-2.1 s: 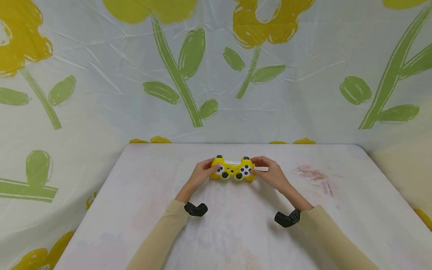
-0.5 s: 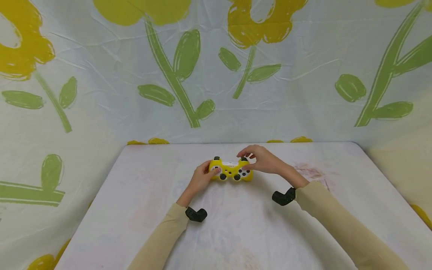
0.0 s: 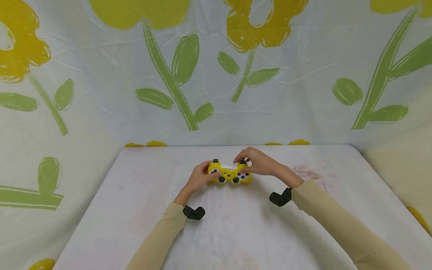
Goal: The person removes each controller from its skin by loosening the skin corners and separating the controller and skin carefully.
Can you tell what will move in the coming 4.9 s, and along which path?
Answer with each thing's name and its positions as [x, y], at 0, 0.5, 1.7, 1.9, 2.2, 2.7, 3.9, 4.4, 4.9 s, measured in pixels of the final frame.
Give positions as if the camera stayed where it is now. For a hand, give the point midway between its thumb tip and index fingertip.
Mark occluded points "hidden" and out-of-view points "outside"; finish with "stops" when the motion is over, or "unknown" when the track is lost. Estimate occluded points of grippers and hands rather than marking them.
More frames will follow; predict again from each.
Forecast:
right hand: [244, 169] [244, 172] [245, 177] [246, 177] [247, 178] [246, 176] stops

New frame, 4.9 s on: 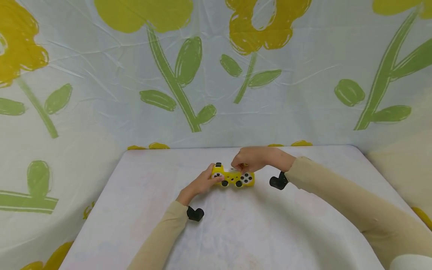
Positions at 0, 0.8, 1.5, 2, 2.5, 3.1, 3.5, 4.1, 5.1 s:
right hand: [249, 174] [256, 174] [258, 172] [260, 173] [262, 174] [262, 177] [264, 178] [263, 175] [267, 180]

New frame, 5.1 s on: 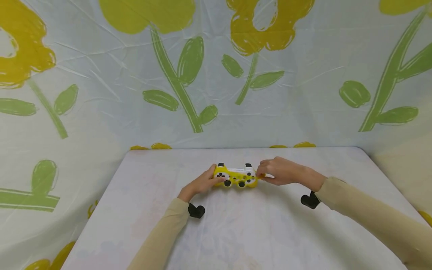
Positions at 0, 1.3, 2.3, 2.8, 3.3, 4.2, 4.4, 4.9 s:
left hand: [229, 176] [228, 177] [230, 177] [230, 178] [229, 180] [217, 179] [216, 176] [219, 168]
right hand: [267, 180] [264, 184] [263, 179] [262, 178] [257, 171] [255, 174] stops

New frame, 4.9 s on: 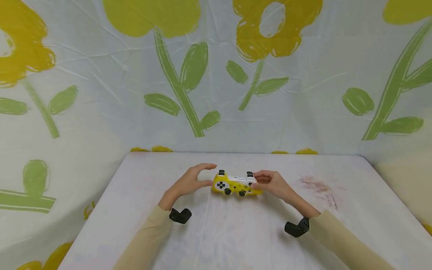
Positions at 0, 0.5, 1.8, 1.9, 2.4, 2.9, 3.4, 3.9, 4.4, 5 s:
left hand: [222, 175] [234, 178] [239, 183] [239, 183] [237, 185] [236, 186] stops

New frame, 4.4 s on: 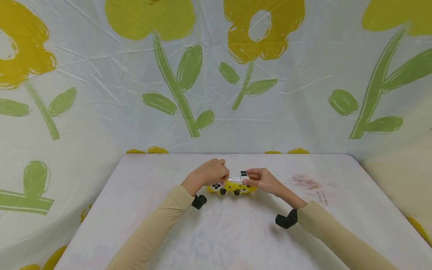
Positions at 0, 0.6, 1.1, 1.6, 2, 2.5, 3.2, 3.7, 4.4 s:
left hand: [232, 185] [232, 183] [234, 185] [232, 188] [234, 186] [235, 187] [229, 191] [225, 189] [225, 191]

